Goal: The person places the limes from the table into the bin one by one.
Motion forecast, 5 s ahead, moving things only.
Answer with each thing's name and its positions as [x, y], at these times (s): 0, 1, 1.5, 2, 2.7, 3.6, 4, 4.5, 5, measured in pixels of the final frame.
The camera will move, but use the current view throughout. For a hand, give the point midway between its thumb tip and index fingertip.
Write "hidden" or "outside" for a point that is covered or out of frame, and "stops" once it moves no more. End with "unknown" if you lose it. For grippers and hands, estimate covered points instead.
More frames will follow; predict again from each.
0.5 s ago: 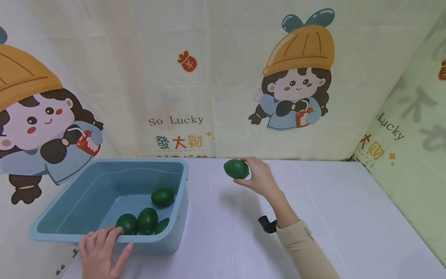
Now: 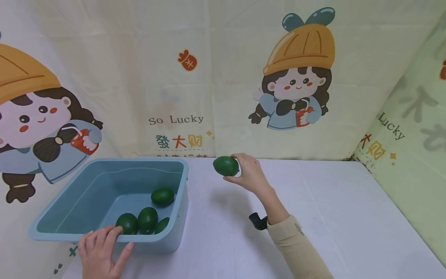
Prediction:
green lime: [226, 166] [207, 165] [195, 166] [178, 171] [161, 177] [154, 185] [170, 211] stops
right hand: [227, 169] [208, 168] [195, 169] [178, 174] [161, 180] [154, 187] [154, 186] [155, 186] [169, 182]

